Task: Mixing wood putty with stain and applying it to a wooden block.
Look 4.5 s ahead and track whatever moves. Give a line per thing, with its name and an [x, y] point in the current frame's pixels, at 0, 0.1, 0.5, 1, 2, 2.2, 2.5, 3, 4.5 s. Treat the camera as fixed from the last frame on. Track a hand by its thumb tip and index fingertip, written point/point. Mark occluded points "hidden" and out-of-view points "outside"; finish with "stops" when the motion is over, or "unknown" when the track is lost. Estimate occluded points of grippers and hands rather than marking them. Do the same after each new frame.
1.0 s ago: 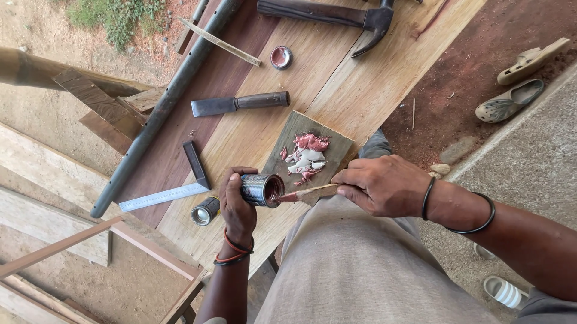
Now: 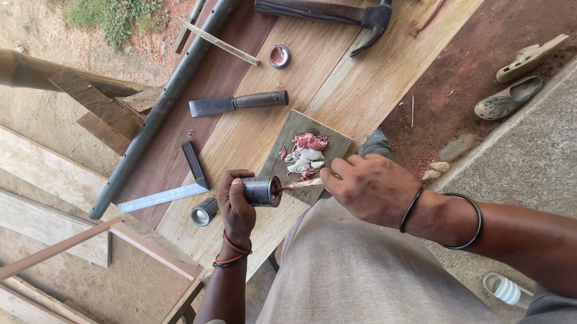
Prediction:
small open tin can with blue and black label: [260, 191] [260, 192] [261, 196] [257, 199] [273, 195] [273, 196] [275, 198] [260, 189] [276, 191]
flat wooden mixing stick with red-stained tip: [317, 182] [318, 184] [323, 199] [325, 191] [312, 170] [317, 173] [323, 182] [341, 185] [330, 209]
left hand: [237, 180]/[251, 176] [236, 181]/[250, 177] [236, 188]/[251, 179] [235, 187]/[256, 174] [252, 178]/[268, 183] [254, 181]/[268, 184] [256, 180]/[267, 184] [231, 181]/[249, 179] [261, 201]/[257, 188]
right hand: [336, 184]/[330, 170] [330, 191]/[332, 179] [334, 201]/[332, 198] [342, 194]/[345, 188] [334, 170]/[323, 156] [337, 170]/[327, 158] [336, 189]/[346, 179] [343, 189]/[351, 191] [325, 200]/[322, 210]

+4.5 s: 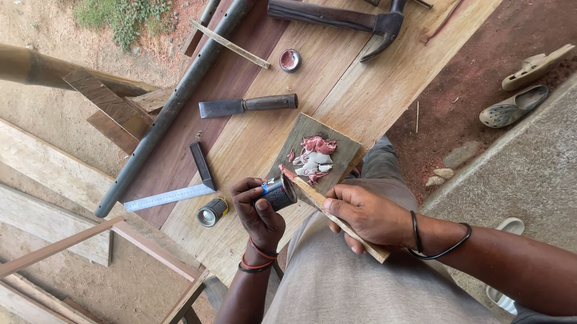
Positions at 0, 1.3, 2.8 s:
small open tin can with blue and black label: [279, 193] [266, 199] [300, 212]
flat wooden mixing stick with red-stained tip: [332, 212] [369, 145] [311, 96]
left hand: [264, 202]/[260, 189] [255, 190]/[264, 187] [261, 202]/[285, 193]
right hand: [327, 203]/[324, 213] [381, 154]/[369, 138] [319, 93]/[296, 77]

